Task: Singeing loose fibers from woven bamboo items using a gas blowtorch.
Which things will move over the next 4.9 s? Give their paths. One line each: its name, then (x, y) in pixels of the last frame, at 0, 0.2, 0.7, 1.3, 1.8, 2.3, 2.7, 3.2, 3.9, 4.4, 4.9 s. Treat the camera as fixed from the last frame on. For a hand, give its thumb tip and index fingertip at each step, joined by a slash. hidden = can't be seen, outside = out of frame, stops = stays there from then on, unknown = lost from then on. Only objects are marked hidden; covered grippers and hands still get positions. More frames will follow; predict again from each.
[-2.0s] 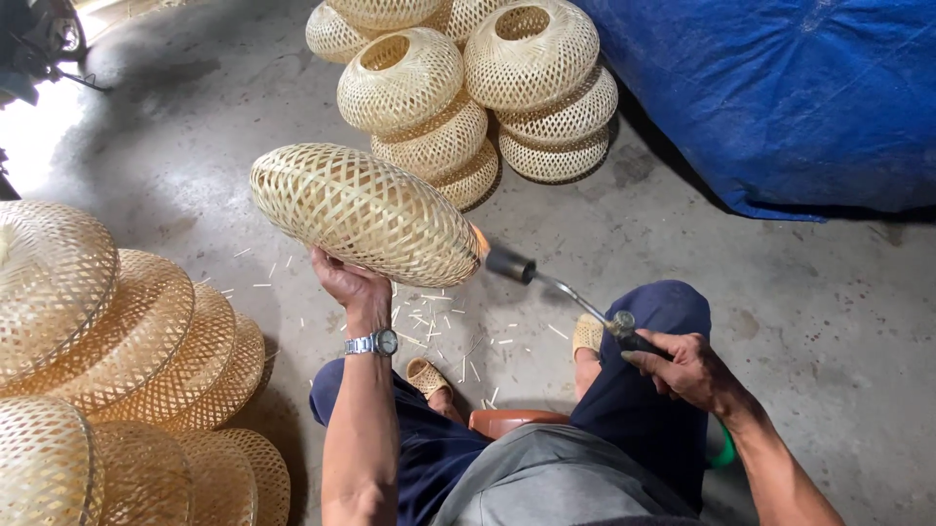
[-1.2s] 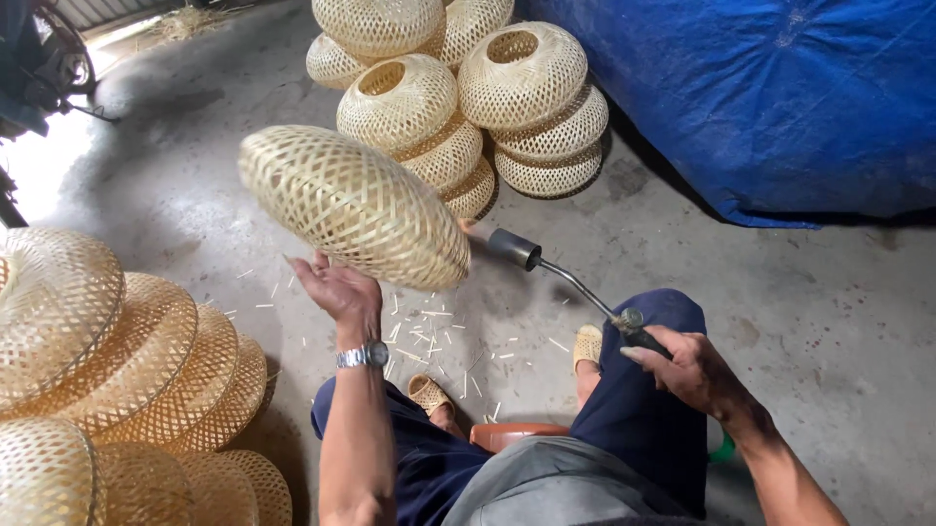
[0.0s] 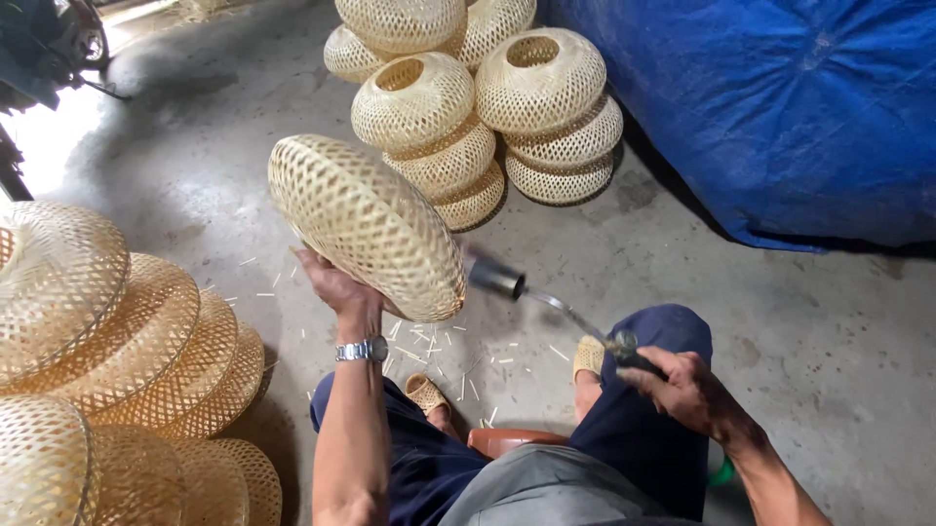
round woven bamboo lampshade: (366, 228) (343, 205) (363, 219) (372, 233) (381, 250) (383, 235) (365, 252) (374, 244) (376, 218) (387, 243) (394, 242)
gas blowtorch with green hose: (575, 317) (578, 302) (572, 312) (567, 312) (566, 321) (579, 319) (560, 329) (567, 310) (580, 311) (559, 322) (588, 310)
left hand: (293, 254)/(326, 218) (300, 257)/(312, 224) (302, 250)/(322, 218) (326, 258)/(351, 253) (332, 269)/(346, 243) (314, 263)/(346, 245) (324, 269)/(340, 240) (333, 264)/(357, 262) (319, 249)/(348, 223) (352, 264)/(371, 259) (335, 251)/(358, 235)
right hand: (620, 373)/(623, 370) (623, 364)/(625, 353) (623, 369)/(623, 365) (616, 369)/(620, 351) (618, 379)/(620, 371) (631, 382)/(629, 373) (611, 385)/(612, 379) (614, 371)/(615, 351) (628, 372)/(630, 369) (613, 378)/(611, 361) (629, 376)/(635, 364)

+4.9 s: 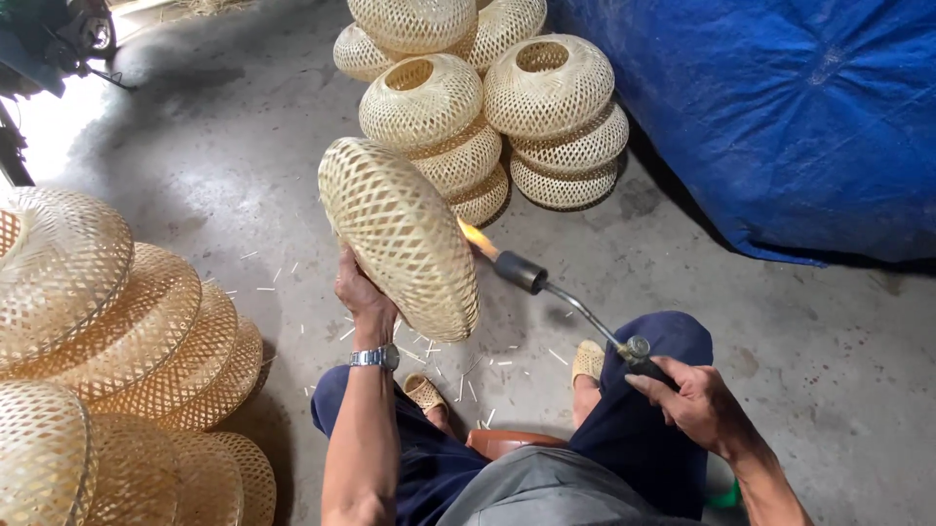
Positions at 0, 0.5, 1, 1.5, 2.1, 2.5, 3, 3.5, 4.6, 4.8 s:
round woven bamboo lampshade: (398, 238) (398, 243) (384, 247) (396, 246) (390, 247) (402, 249) (392, 241) (399, 235) (415, 243) (427, 251)
gas blowtorch with green hose: (589, 313) (584, 316) (548, 324) (567, 316) (558, 323) (568, 309) (560, 307) (581, 286) (598, 249) (615, 205)
left hand: (338, 244)/(362, 230) (334, 242)/(364, 228) (361, 265)/(376, 246) (338, 271)/(361, 251) (346, 264)/(363, 247) (355, 262)/(374, 249) (372, 264)/(385, 256) (377, 262)/(393, 264) (399, 261)/(384, 245) (385, 269)/(369, 240)
right hand: (628, 380)/(634, 369) (630, 385)/(628, 372) (600, 381)/(601, 366) (616, 377)/(613, 361) (614, 380)/(614, 373) (619, 375)/(620, 355) (616, 374)/(613, 361) (631, 358)/(631, 339) (661, 298)/(660, 287) (687, 252)/(689, 251)

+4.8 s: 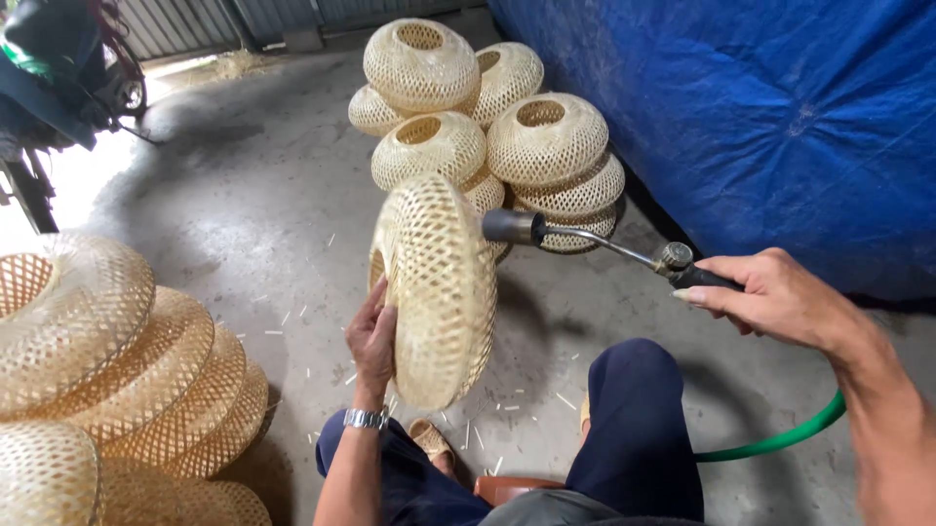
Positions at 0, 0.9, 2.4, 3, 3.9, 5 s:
round woven bamboo lampshade: (433, 289) (405, 331) (362, 310) (384, 316) (381, 314) (359, 310)
gas blowtorch with green hose: (611, 245) (594, 200) (587, 281) (538, 245) (565, 257) (582, 266)
left hand: (392, 307)/(378, 278) (350, 332)/(374, 321) (340, 459)/(366, 436) (346, 369)/(367, 350) (331, 372)/(353, 349) (304, 391)/(326, 358)
right hand: (682, 291)/(685, 290) (664, 223)/(679, 229) (646, 310)/(667, 318) (592, 268)/(613, 261) (625, 281)/(643, 261) (636, 288)/(671, 294)

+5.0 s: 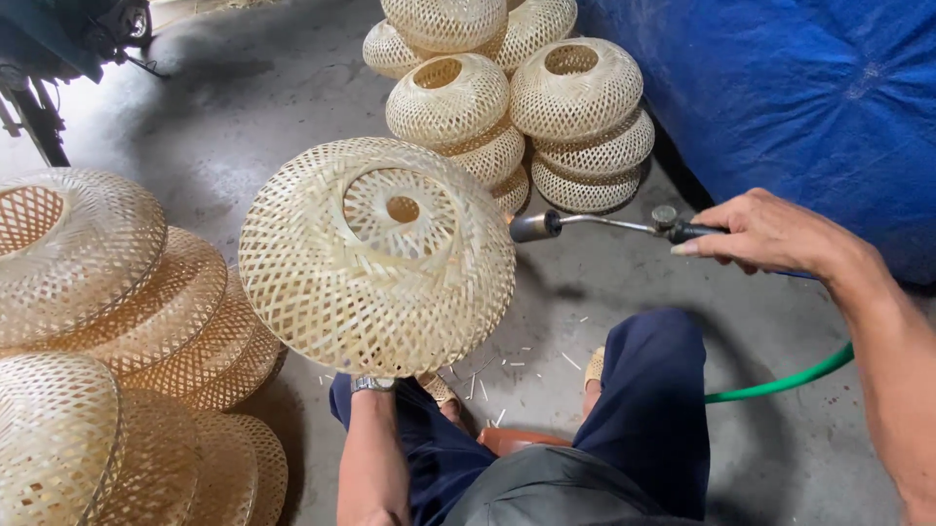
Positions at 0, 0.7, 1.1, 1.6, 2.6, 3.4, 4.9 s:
round woven bamboo lampshade: (376, 256) (373, 225) (376, 197) (415, 211) (425, 208) (428, 200) (439, 254)
gas blowtorch with green hose: (617, 224) (589, 285) (601, 249) (602, 274) (613, 258) (618, 281) (626, 237)
left hand: (319, 333)/(341, 302) (309, 271)/(328, 237) (294, 240)/(327, 199) (311, 210)/(371, 202) (322, 209)/(383, 203) (333, 215)/(391, 206) (372, 240)/(392, 232)
right hand: (675, 250)/(711, 258) (673, 318)/(661, 302) (676, 293)/(683, 304) (679, 312)/(688, 324) (681, 305)/(674, 302) (695, 329)/(697, 336) (697, 283)/(700, 296)

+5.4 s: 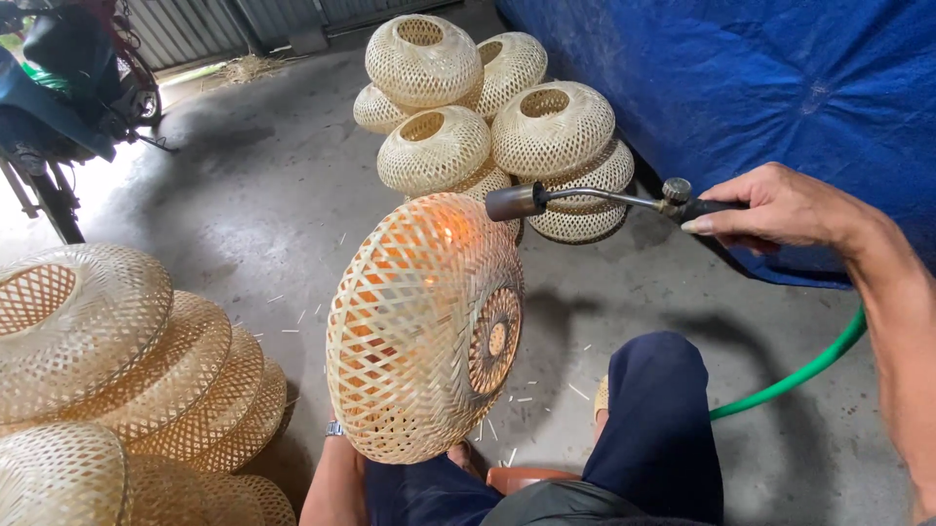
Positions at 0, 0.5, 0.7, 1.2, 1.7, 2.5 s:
round woven bamboo lampshade: (424, 327) (415, 330) (408, 326) (379, 309) (408, 328) (413, 310)
gas blowtorch with green hose: (614, 197) (626, 207) (636, 217) (631, 286) (571, 215) (579, 254)
left hand: (360, 308)/(390, 296) (363, 318)/(391, 304) (352, 348)/(381, 332) (334, 392)/(364, 371) (311, 407)/(342, 383) (311, 415)/(341, 387)
right hand: (687, 227)/(715, 239) (702, 236)/(725, 246) (708, 244)/(733, 257) (697, 313)/(726, 329) (636, 243)/(664, 256) (649, 285)/(664, 287)

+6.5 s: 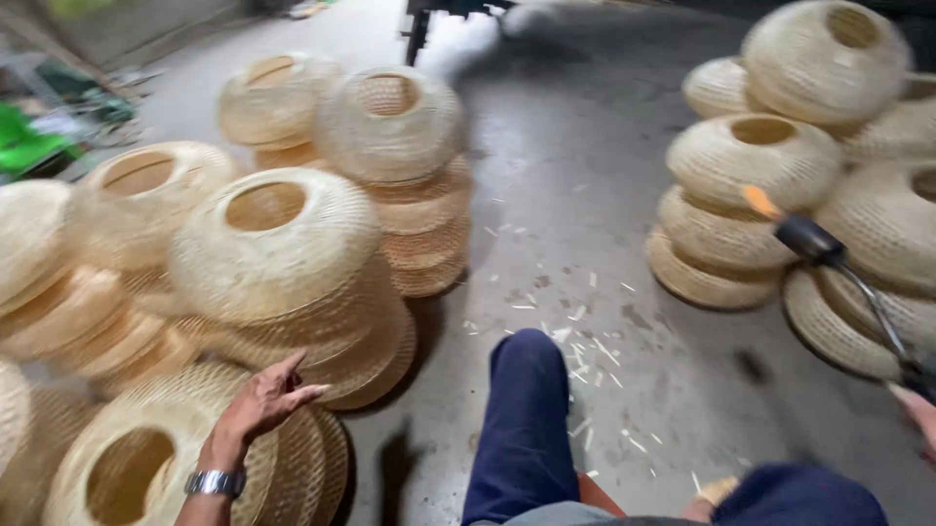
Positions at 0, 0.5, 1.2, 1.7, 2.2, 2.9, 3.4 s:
gas blowtorch with green hose: hidden (720, 294) (646, 291) (660, 279) (705, 317) (708, 383) hidden
left hand: (315, 394)/(303, 350) (508, 408)/(505, 377) (565, 314)/(560, 303) (541, 321)/(537, 321) (565, 316)/(559, 307) (580, 308)/(576, 298) (580, 308)/(575, 308)

